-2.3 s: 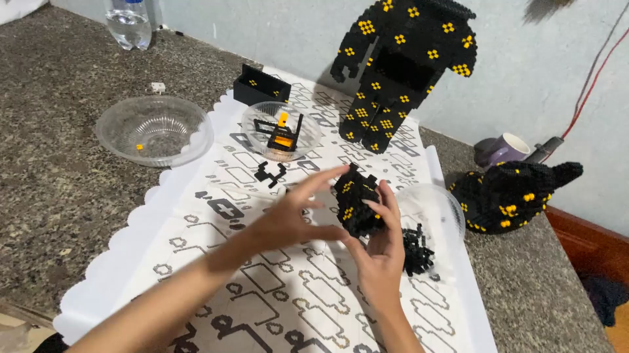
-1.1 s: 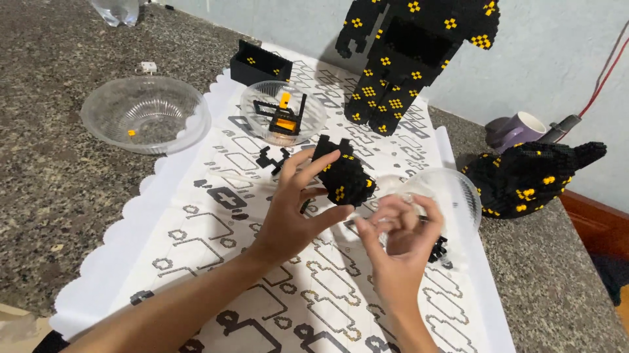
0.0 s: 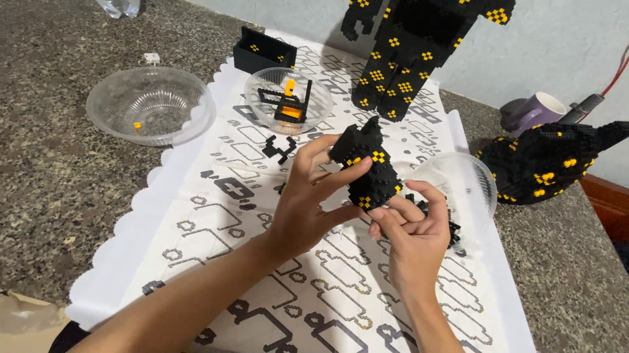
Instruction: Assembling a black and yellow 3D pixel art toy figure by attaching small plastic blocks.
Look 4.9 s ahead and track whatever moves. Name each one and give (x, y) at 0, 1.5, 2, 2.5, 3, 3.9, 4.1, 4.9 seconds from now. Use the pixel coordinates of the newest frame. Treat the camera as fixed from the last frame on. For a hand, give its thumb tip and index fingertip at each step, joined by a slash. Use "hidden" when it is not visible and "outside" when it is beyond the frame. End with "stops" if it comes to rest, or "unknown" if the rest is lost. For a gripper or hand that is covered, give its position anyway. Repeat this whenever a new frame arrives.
small black and yellow block assembly: (368, 168) (368, 174) (369, 172) (365, 174) (370, 182) (365, 183) (351, 190) (337, 217)
left hand: (364, 205)/(367, 168) (366, 220)/(365, 173) (369, 215)/(365, 165) (368, 217)/(366, 170) (362, 204)/(363, 156) (352, 189)/(363, 158) (349, 180)/(355, 163) (361, 203)/(362, 184)
right hand: (378, 209)/(407, 188) (386, 211)/(401, 203) (389, 205)/(400, 192) (389, 200)/(396, 196) (400, 198)/(411, 174) (355, 212)/(386, 172) (341, 220)/(378, 173) (324, 236)/(342, 184)

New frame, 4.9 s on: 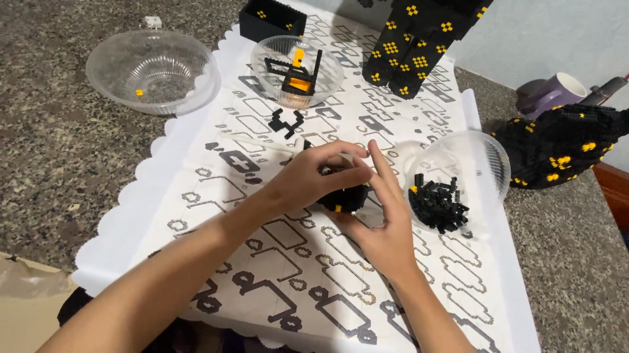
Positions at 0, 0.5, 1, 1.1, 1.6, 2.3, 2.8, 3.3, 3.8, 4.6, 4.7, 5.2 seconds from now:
left hand: (371, 177)/(372, 159) (372, 165)/(374, 168) (362, 149)/(363, 175) (361, 149)/(363, 175) (356, 150)/(349, 181) (356, 148)/(341, 185) (355, 148)/(336, 187) (356, 151)/(343, 183) (355, 146)/(335, 185) (348, 144)/(340, 147) (345, 175)/(343, 170) (296, 220)/(298, 225)

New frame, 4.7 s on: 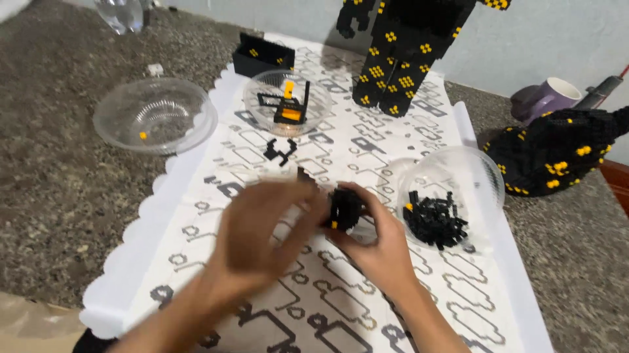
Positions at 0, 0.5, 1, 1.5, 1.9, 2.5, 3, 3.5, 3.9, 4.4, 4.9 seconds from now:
left hand: (324, 205)/(323, 199) (277, 253)/(280, 257) (201, 187)/(199, 193) (90, 236)/(82, 249) (309, 137)/(326, 136) (337, 186)/(343, 188) stops

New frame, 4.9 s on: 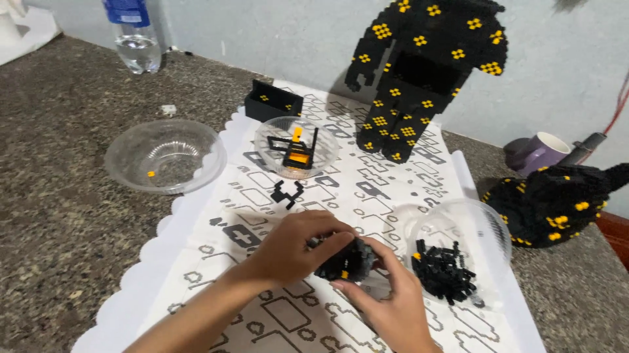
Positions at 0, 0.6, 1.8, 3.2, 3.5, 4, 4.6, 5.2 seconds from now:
right hand: (334, 282)/(357, 239) (335, 282)/(361, 238) (335, 282)/(358, 237) (335, 284)/(360, 231) (362, 278)/(373, 243) (364, 274)/(372, 253) (365, 271)/(372, 253) (364, 277)/(375, 240)

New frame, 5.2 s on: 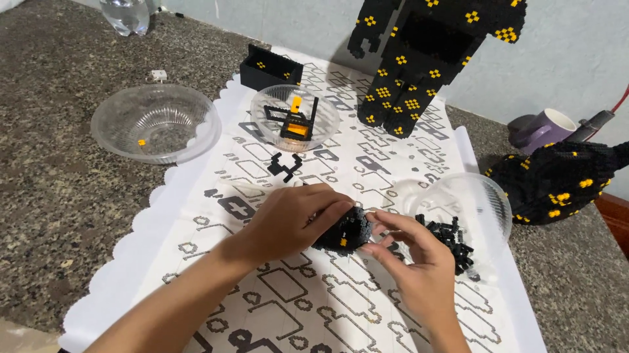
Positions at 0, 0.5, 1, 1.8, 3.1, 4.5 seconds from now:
small black and yellow block assembly: (345, 230) (346, 234) (348, 235) (349, 234) (359, 232) (359, 235)
left hand: (344, 206)/(351, 206) (345, 210)/(351, 211) (344, 212)/(346, 211) (345, 212)/(347, 208) (357, 207)/(348, 217) (357, 210)/(346, 222)
right hand: (364, 250)/(377, 213) (366, 250)/(380, 213) (370, 246)/(378, 236) (380, 246)/(375, 245) (377, 241)/(384, 217) (369, 237)/(379, 211)

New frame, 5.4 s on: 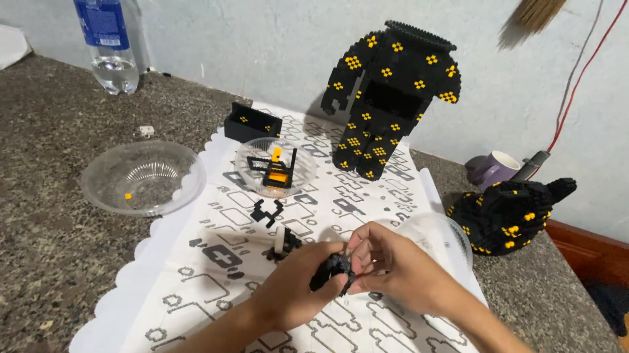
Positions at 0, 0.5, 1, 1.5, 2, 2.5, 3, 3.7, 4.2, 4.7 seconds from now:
small black and yellow block assembly: (333, 273) (333, 273) (332, 270) (332, 270) (331, 271) (333, 269) (334, 269) (329, 261) (322, 249) (325, 249)
left hand: (347, 273)/(349, 261) (347, 271)/(350, 269) (344, 272)/(346, 266) (343, 272)/(337, 270) (343, 273)/(338, 271) (343, 272)/(346, 263) (345, 273)/(346, 261) (337, 270)/(336, 250) (329, 261)/(328, 241) (333, 261)/(332, 241)
right hand: (351, 288)/(349, 254) (349, 284)/(352, 260) (347, 279)/(346, 258) (347, 278)/(347, 260) (350, 276)/(349, 260) (349, 278)/(352, 260) (348, 280)/(356, 265) (343, 263)/(352, 248) (334, 250)/(338, 237) (337, 255)/(335, 237)

